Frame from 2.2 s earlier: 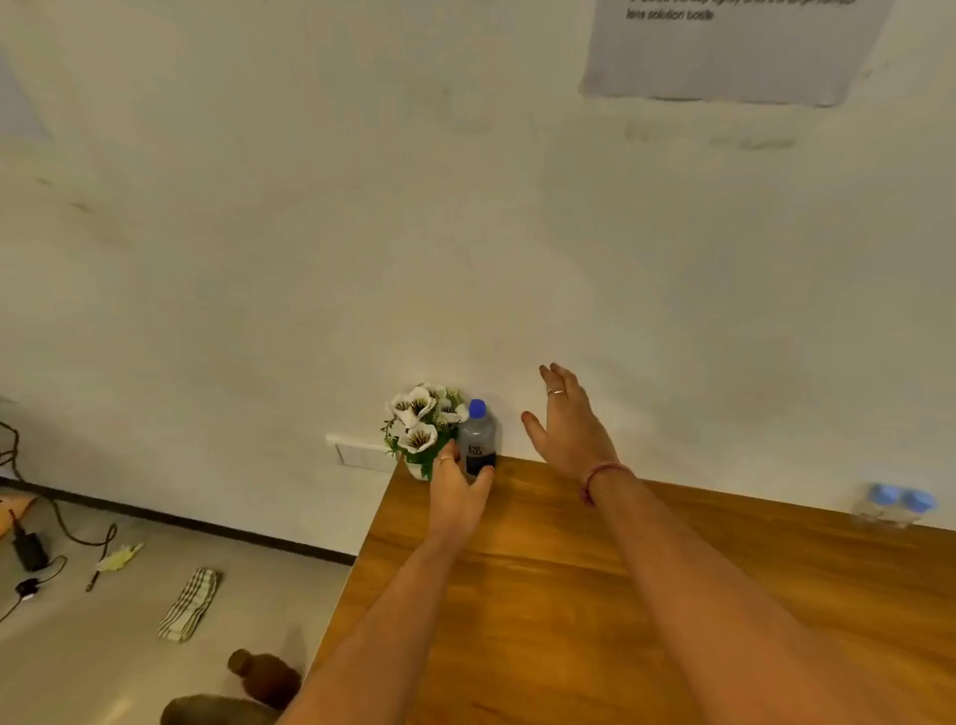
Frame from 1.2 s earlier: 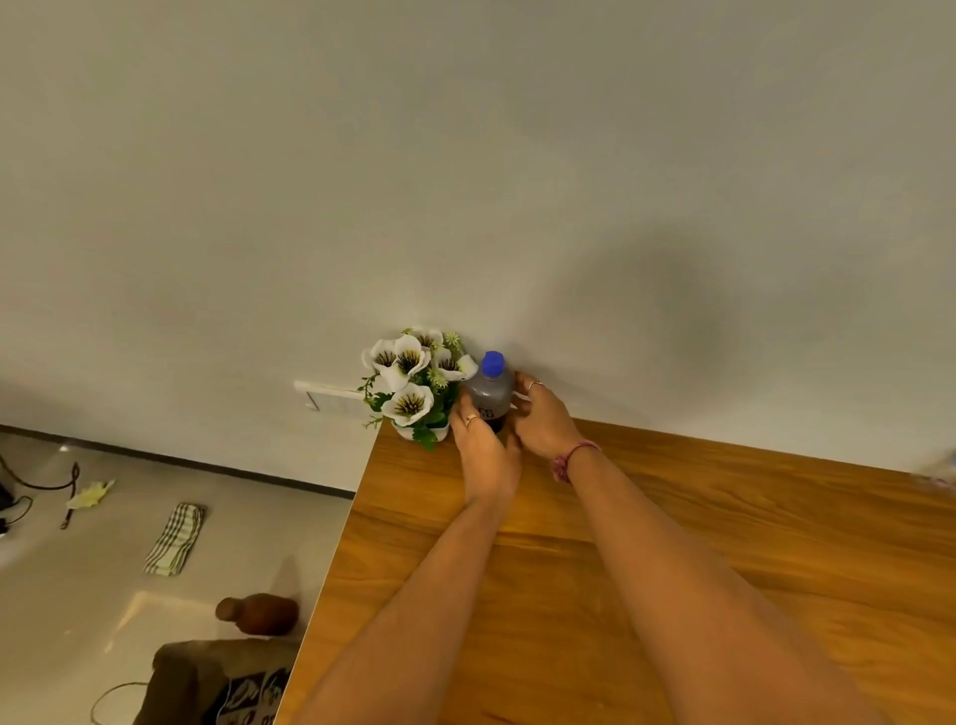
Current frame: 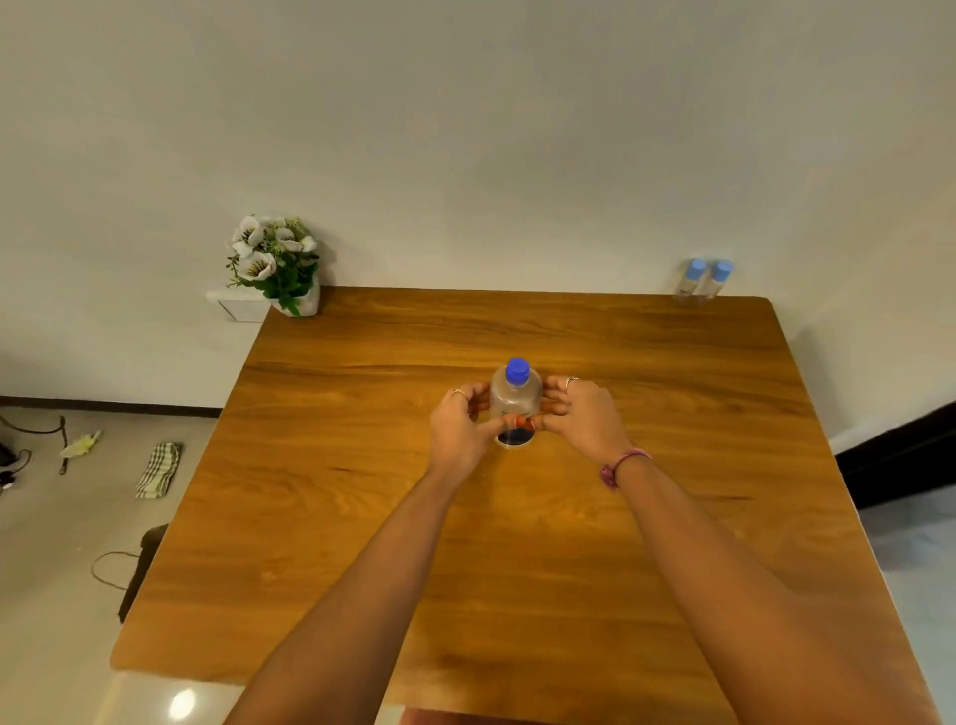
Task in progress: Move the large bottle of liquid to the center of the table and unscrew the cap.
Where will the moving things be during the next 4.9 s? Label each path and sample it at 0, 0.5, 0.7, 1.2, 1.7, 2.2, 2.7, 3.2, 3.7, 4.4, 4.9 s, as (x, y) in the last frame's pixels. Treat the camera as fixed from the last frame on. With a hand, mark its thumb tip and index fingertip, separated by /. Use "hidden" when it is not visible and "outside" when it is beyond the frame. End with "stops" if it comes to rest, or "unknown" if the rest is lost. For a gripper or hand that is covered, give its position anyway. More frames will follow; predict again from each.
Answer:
large clear bottle with dark label: (515, 405) (516, 429) (517, 434) stops
dark blue bottle cap: (517, 371) (518, 397) (519, 407) stops
left hand: (521, 419)/(492, 389) (521, 444)/(492, 411) (523, 453)/(491, 419) (537, 458)/(488, 395) (538, 444)/(509, 400) (537, 452)/(510, 405) stops
right hand: (529, 427)/(537, 379) (528, 452)/(539, 400) (530, 457)/(541, 408) (547, 459)/(545, 408) (524, 419)/(501, 384) (525, 412)/(517, 397) (509, 437)/(517, 386) (505, 411)/(519, 395) (518, 410)/(509, 401) (500, 414)/(524, 401) (516, 410)/(513, 401)

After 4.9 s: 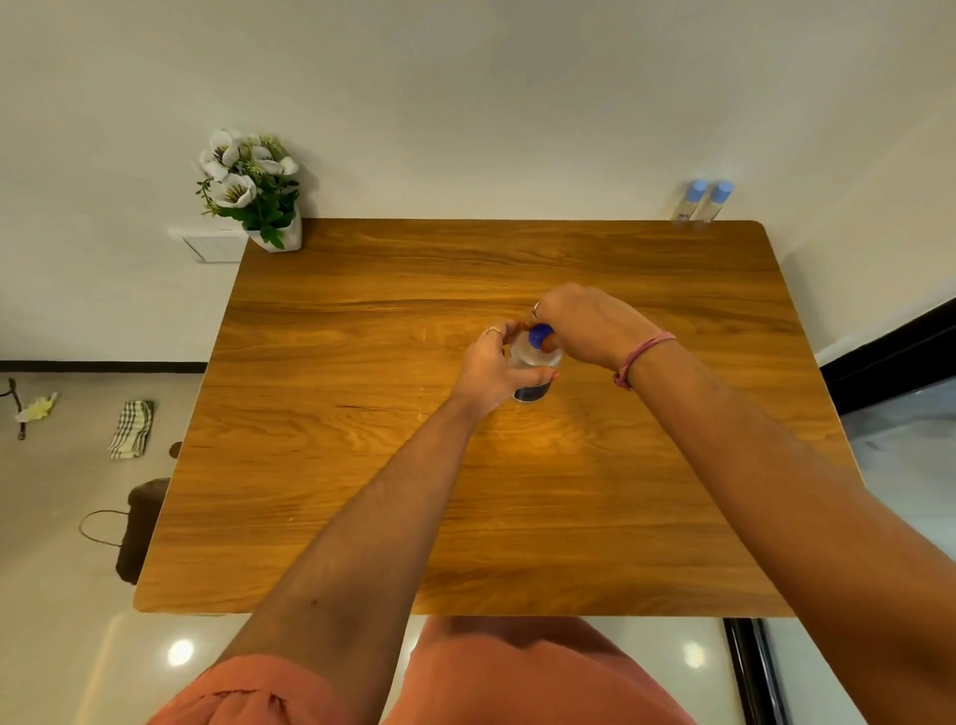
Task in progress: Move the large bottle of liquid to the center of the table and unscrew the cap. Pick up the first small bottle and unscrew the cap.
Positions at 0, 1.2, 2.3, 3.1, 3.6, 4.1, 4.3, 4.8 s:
dark blue bottle cap: (541, 335) (539, 326) (591, 373) (568, 388) stops
small clear bottle: (686, 209) (686, 209) (686, 209) (686, 209) (686, 209) (686, 206) (684, 209) (591, 192)
small light blue cap: (696, 190) (696, 190) (696, 190) (696, 190) (696, 190) (699, 183) (697, 186) (626, 161)
left hand: (556, 375)/(527, 332) (556, 375)/(525, 330) (520, 369)/(486, 325) (482, 308)/(485, 300) (590, 203)/(589, 195) (616, 194)/(615, 187) (610, 200)/(610, 192) (585, 202)/(556, 168)
right hand: (539, 332)/(534, 324) (522, 330)/(555, 321) (579, 383)/(597, 364) (603, 389)/(606, 361) (722, 193)/(737, 180) (695, 180)/(714, 177) (692, 185)/(705, 185) (626, 148)/(625, 162)

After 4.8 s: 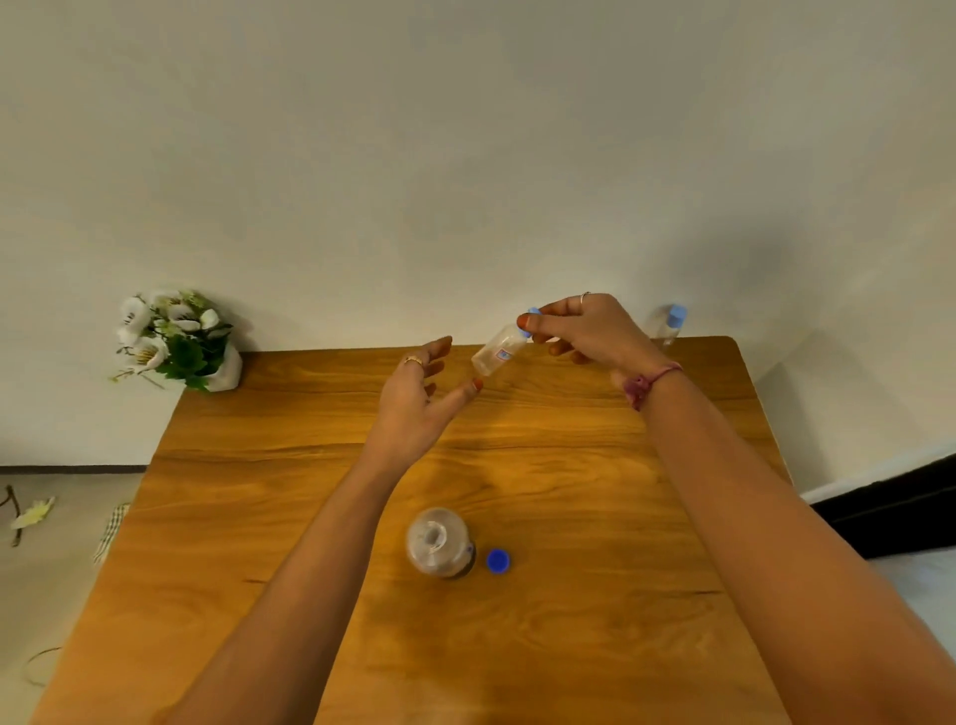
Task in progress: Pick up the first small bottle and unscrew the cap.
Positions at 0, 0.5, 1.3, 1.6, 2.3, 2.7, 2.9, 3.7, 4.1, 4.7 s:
small clear bottle: (500, 350) (347, 369) (270, 453) (293, 463) (327, 479) (333, 486) (342, 500) (321, 599) (386, 628) (404, 627)
small light blue cap: (530, 321) (371, 334) (211, 430) (240, 446) (316, 457) (329, 445) (340, 449) (405, 635) (439, 637) (444, 633)
left hand: (476, 377)/(450, 334) (338, 419)/(315, 358) (251, 530)/(256, 453) (284, 543)/(278, 463) (328, 553)/(315, 474) (339, 552)/(326, 480) (348, 558)/(335, 482) (353, 612)/(336, 585) (402, 644)/(391, 606) (410, 644)/(398, 597)
right hand: (521, 314)/(530, 322) (353, 295)/(374, 325) (154, 472)/(179, 309) (199, 458)/(180, 363) (233, 457)/(314, 414) (277, 492)/(284, 376) (297, 492)/(306, 414) (402, 675)/(404, 617) (431, 659)/(440, 615) (445, 652)/(454, 606)

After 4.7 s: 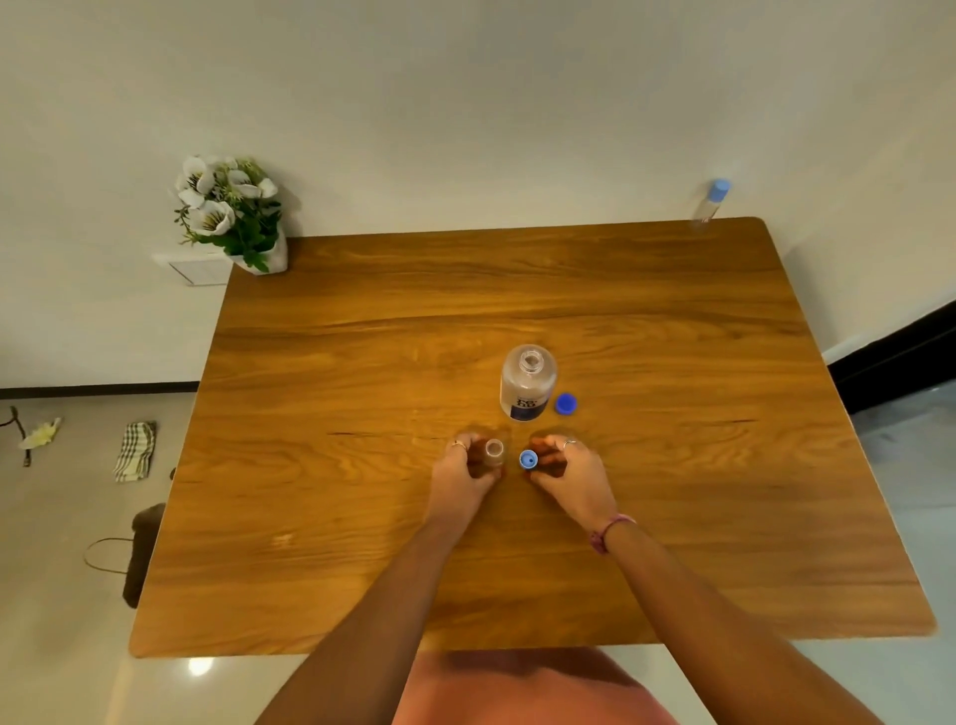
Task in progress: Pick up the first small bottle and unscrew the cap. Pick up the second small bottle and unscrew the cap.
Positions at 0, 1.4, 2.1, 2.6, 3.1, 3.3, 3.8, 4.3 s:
small clear bottle: (707, 209) (714, 202) (620, 120) (567, 132) (533, 143) (530, 155) (544, 176) (557, 210)
small light blue cap: (719, 190) hidden (680, 63) (637, 26) (590, 31) (578, 47) (600, 75) (628, 122)
left hand: (498, 469)/(481, 436) (603, 171)/(604, 154) (619, 151)/(590, 114) (578, 168)/(547, 139) (548, 179)/(508, 145) (548, 189)/(505, 154) (565, 212)/(523, 178) (574, 247)/(530, 207)
right hand: (530, 472)/(533, 440) (723, 196)/(721, 176) (646, 81)/(632, 87) (592, 90)/(566, 54) (568, 67)/outside (552, 77)/(513, 23) (565, 117)/(524, 56) (597, 165)/(558, 120)

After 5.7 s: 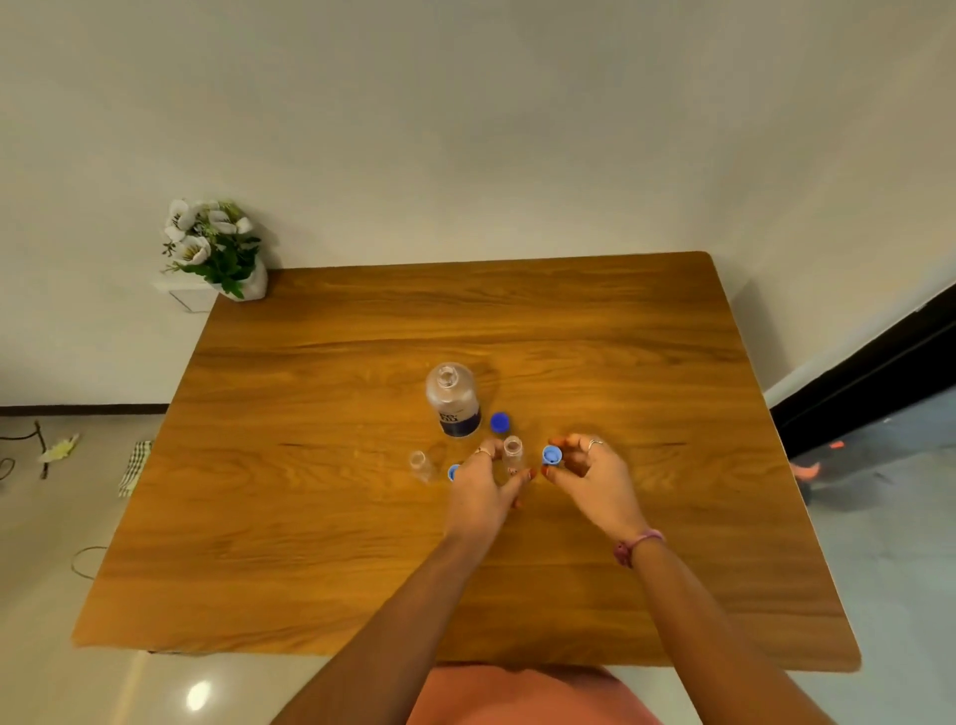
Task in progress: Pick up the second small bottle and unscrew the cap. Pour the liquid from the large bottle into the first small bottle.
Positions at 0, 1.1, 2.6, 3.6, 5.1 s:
large clear bottle with dark label: (454, 399) (454, 399) (455, 398) (452, 273) outside
small clear bottle: (423, 466) (423, 466) (425, 462) (387, 301) (270, 15)
small clear bottle: (512, 454) (503, 466) (486, 466) stops
small light blue cap: (551, 454) (549, 465) hidden (491, 475) (491, 475)
left hand: (531, 468)/(512, 446) (523, 477)/(491, 449) (437, 474)/(426, 451) (409, 321)/(381, 287) (319, 61)/outside
right hand: (543, 467)/(553, 436) (545, 489)/(550, 450) (431, 426)/(471, 369) (421, 298)/(463, 234) outside

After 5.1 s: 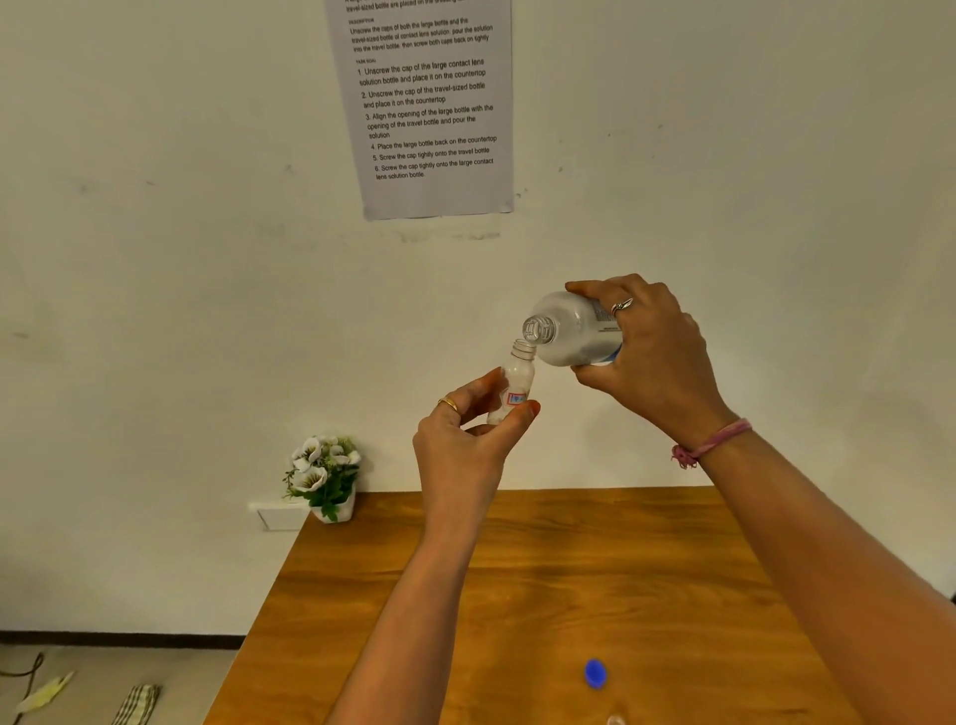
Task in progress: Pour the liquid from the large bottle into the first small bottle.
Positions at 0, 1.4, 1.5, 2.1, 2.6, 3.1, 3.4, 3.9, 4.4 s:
large clear bottle with dark label: (577, 330) (549, 316) (548, 315) (552, 310) stops
small clear bottle: (514, 383) (489, 388) (488, 387) (493, 381) (497, 380) (495, 377) (496, 374) (501, 376) (505, 377)
left hand: (533, 401)/(505, 367) (509, 404)/(482, 371) (509, 403)/(480, 369) (513, 398)/(485, 366) (516, 396)/(489, 365) (516, 393)/(487, 362) (516, 389)/(489, 357) (520, 391)/(492, 360) (524, 393)/(495, 364)
right hand: (569, 360)/(575, 288) (557, 332)/(549, 268) (556, 332)/(548, 267) (562, 329)/(551, 263) (564, 331)/(556, 265) (561, 327)/(554, 263) (563, 326)/(553, 260) (565, 323)/(559, 259) (572, 323)/(561, 258)

